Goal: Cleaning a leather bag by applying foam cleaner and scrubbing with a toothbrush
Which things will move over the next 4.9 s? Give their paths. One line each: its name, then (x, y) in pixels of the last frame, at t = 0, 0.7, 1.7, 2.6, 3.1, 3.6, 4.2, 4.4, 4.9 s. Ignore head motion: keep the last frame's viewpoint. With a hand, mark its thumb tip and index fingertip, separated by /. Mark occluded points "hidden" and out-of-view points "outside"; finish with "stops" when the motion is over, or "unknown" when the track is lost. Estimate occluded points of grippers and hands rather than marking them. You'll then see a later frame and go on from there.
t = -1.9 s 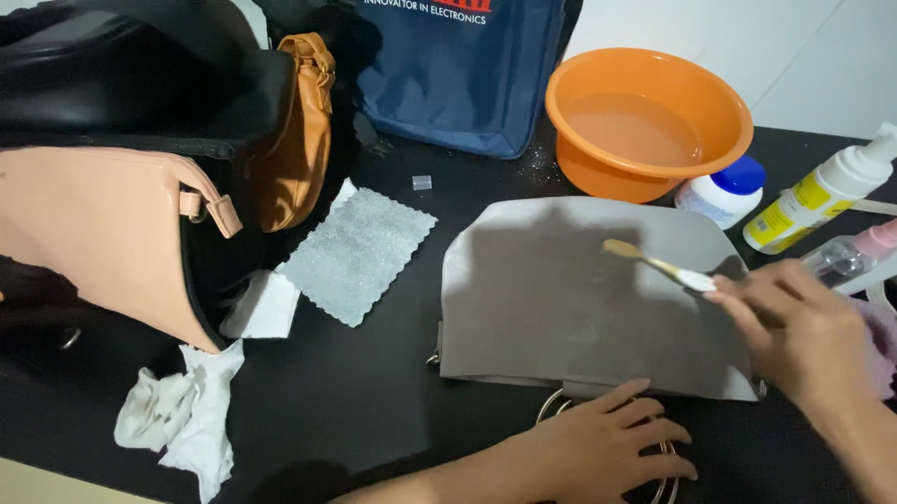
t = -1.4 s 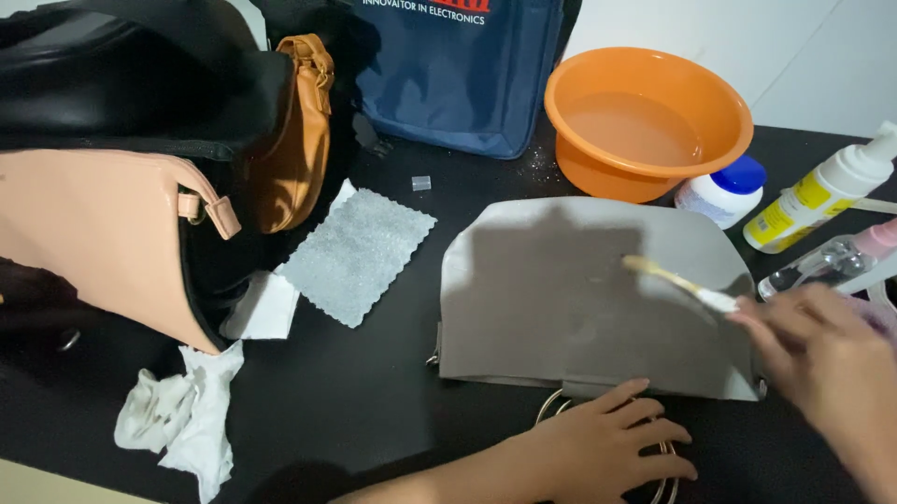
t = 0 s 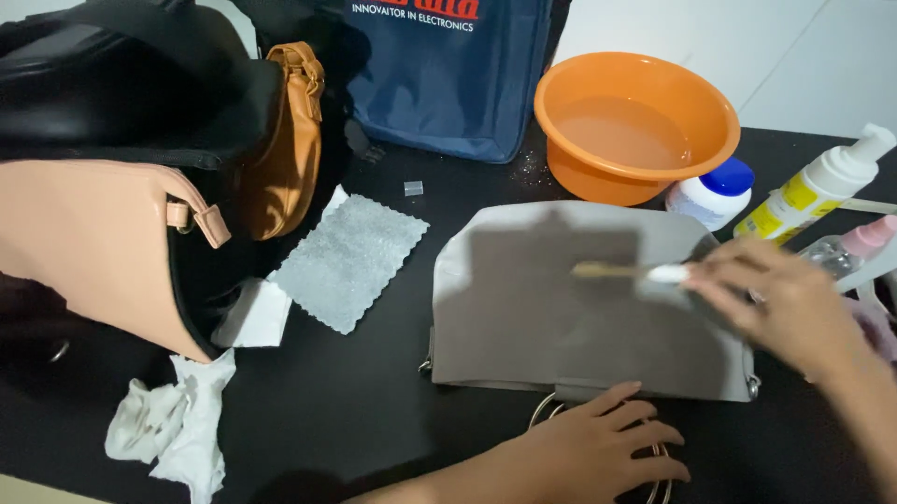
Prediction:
yellow and white toothbrush: (656, 273) (603, 268) (588, 259) (539, 248) (568, 221) (526, 261) (524, 285) (610, 331) (673, 319)
left hand: (641, 496)/(688, 474) outside/(689, 474) (646, 499)/(688, 475) outside/(690, 479) outside/(689, 478) (642, 497)/(687, 479) outside/(689, 477) outside/(690, 478) outside/(689, 477)
right hand: (701, 285)/(690, 270) (646, 281)/(637, 270) (631, 268)/(625, 263) (574, 256)/(578, 250) (587, 240)/(606, 245) (556, 262)/(559, 254) (559, 291)/(558, 280) (650, 336)/(643, 324) (709, 340)/(700, 334)

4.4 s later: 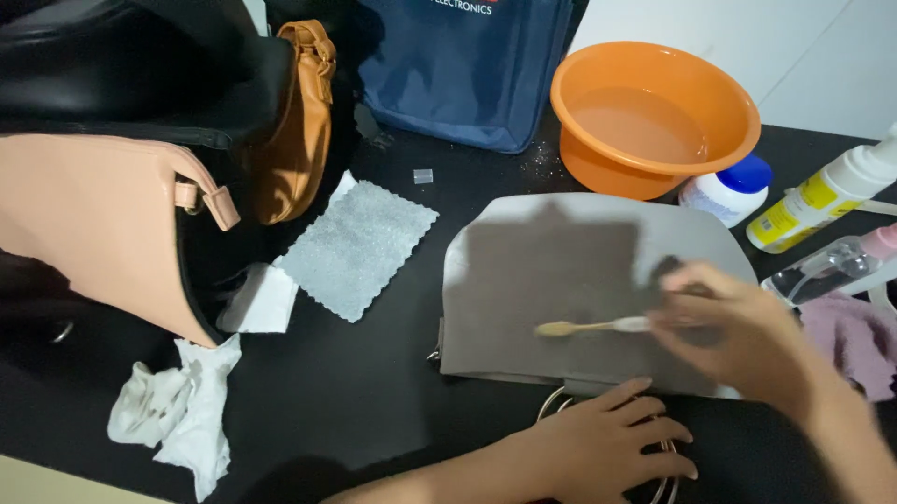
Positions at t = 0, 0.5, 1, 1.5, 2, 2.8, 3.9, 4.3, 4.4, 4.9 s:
yellow and white toothbrush: (621, 325) (685, 314) (654, 316) (697, 316) (709, 340) (743, 361) (746, 308) (756, 295) (751, 296) (768, 303)
right hand: (662, 330)/(655, 319) (722, 337)/(712, 330) (680, 335)/(688, 327) (722, 333)/(716, 333) (734, 360)/(734, 354) (777, 373)/(783, 374) (767, 328)/(783, 315) (771, 315)/(787, 302) (767, 317)/(781, 305) (784, 322)/(799, 307)

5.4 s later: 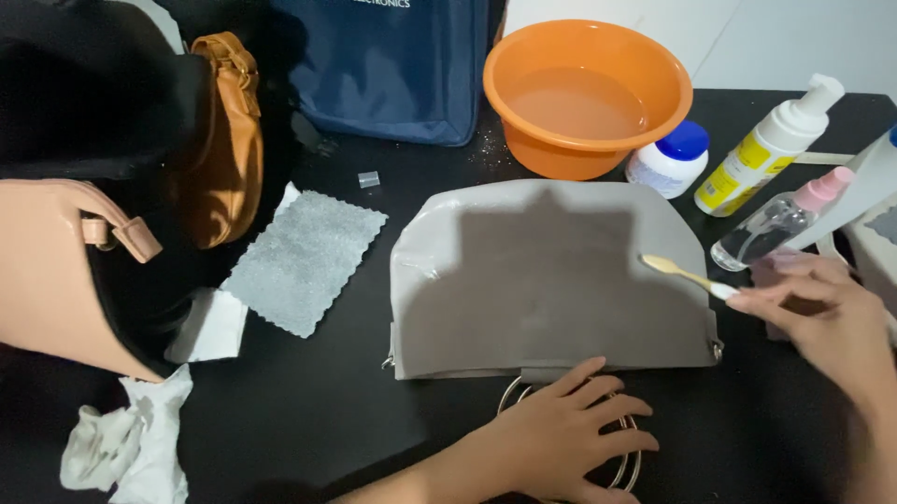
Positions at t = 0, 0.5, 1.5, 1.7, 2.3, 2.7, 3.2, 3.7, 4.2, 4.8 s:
yellow and white toothbrush: (716, 288) (737, 296) (770, 305) (727, 296) (715, 305) (728, 283) (684, 321) (698, 318) (618, 313) (611, 288)
right hand: (748, 300)/(758, 285) (769, 313)/(774, 308) (781, 322)/(783, 334) (760, 315)/(757, 304) (748, 317)/(752, 300) (750, 296)/(762, 288) (721, 333)/(738, 340) (720, 333)/(726, 324) (651, 319)/(653, 306) (660, 305)/(654, 289)

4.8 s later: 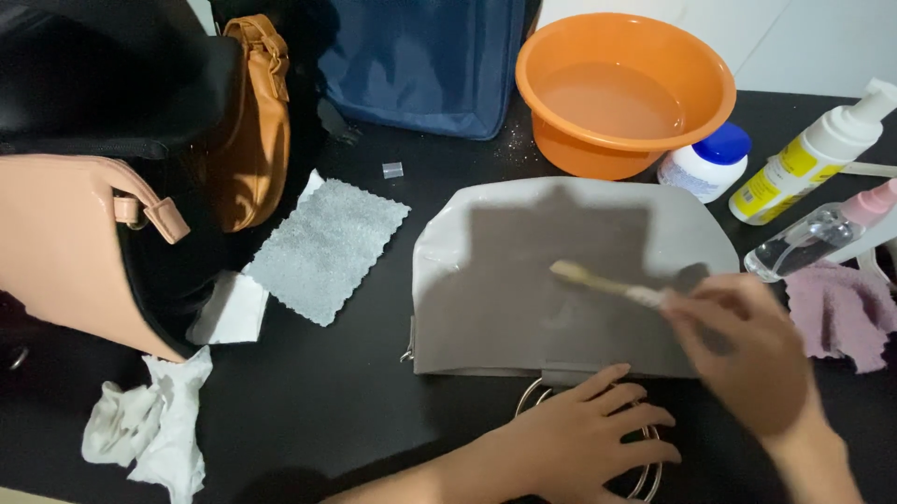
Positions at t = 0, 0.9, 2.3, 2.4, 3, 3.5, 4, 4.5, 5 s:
yellow and white toothbrush: (634, 293) (712, 299) (752, 306) (755, 306) (769, 263) (780, 263) (723, 248) (748, 272) (770, 310)
right hand: (684, 313)/(679, 296) (753, 324)/(752, 307) unknown

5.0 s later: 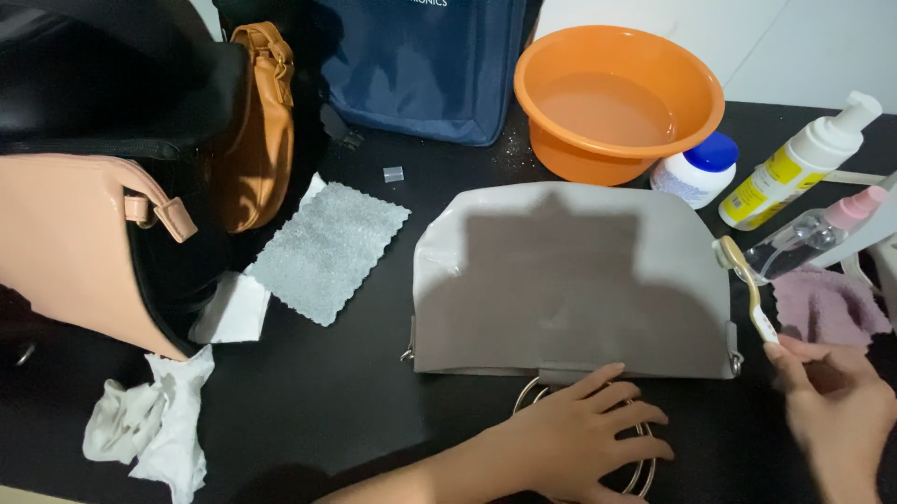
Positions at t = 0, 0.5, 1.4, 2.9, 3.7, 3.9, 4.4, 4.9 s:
yellow and white toothbrush: (758, 314) (763, 347) (688, 370) (698, 311) (731, 261) (698, 284) (665, 315) (638, 268)
left hand: outside/(671, 452) outside/(671, 452) outside/(672, 452) outside/(673, 455) (628, 500)/(673, 453) (628, 501)/(671, 452) (629, 503)/(672, 453) (622, 494)/(670, 452)
right hand: (775, 346)/(783, 346) (783, 378)/(790, 374) (726, 395)/(729, 392) (732, 333)/(740, 320) (755, 278)/(770, 270) (728, 297)/(741, 280) (704, 330)/(700, 319) (677, 284)/(675, 270)

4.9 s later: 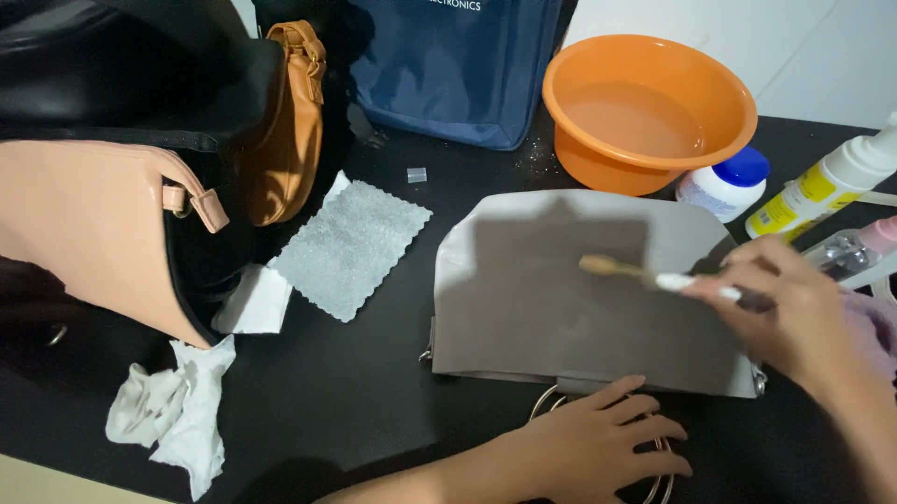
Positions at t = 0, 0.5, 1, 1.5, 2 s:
yellow and white toothbrush: (662, 280) (640, 278) (612, 305) (590, 223) (536, 317)
right hand: (702, 299)/(700, 283) (672, 293)/(677, 280) (642, 314)/(649, 311) (620, 236)/(631, 227) (560, 320)/(568, 314)

